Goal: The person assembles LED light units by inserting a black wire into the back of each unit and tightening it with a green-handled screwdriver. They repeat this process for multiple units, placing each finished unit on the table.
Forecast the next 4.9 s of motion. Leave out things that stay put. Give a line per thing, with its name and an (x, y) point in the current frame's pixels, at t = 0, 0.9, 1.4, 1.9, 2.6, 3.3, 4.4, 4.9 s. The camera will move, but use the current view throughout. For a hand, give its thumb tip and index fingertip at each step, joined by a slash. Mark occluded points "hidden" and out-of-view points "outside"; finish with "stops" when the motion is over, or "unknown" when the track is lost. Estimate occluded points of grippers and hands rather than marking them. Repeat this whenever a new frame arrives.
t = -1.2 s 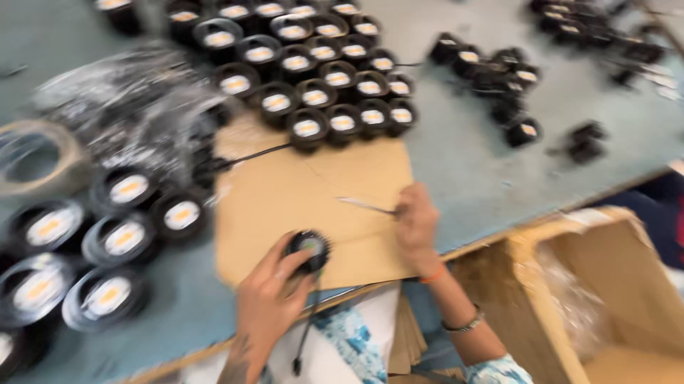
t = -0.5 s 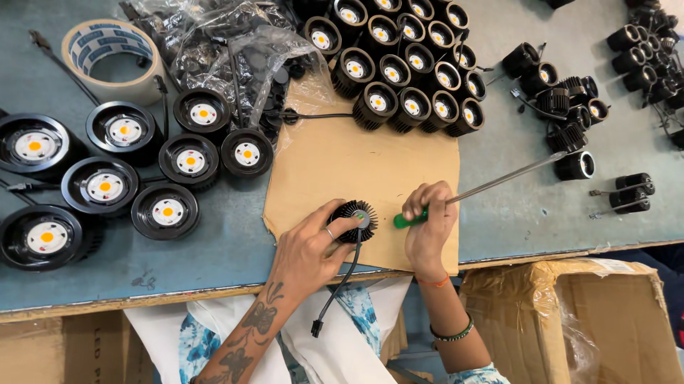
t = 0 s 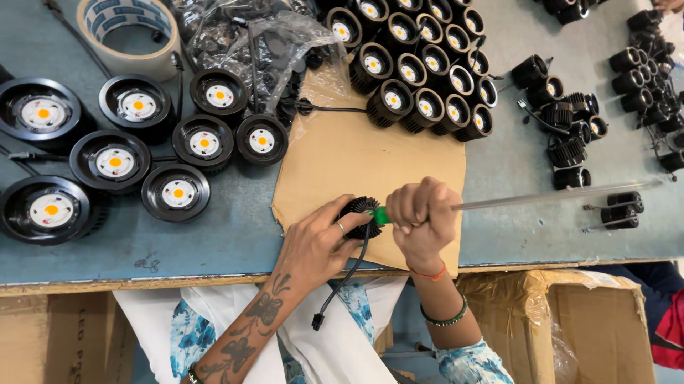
black finned LED light unit with wire: (360, 218) (359, 216) (367, 219) (366, 218) (362, 217) (361, 218) (435, 143) outside
green-handled screwdriver: (492, 204) (492, 221) (521, 248) (556, 249) (587, 238) (486, 171) (369, 186) (369, 186)
left hand: (356, 244)/(365, 216) (361, 230)/(368, 211) (363, 221)/(373, 209) (363, 222)/(371, 207) (358, 243)/(368, 166) (351, 242)/(371, 195) (332, 185)/(331, 172) (337, 196)/(336, 193)
right hand: (445, 187)/(425, 219) (432, 196)/(421, 225) (460, 217)/(446, 240) (533, 212)/(493, 241) (549, 191)/(508, 225) (463, 164)/(452, 191) (419, 160)/(457, 126) outside

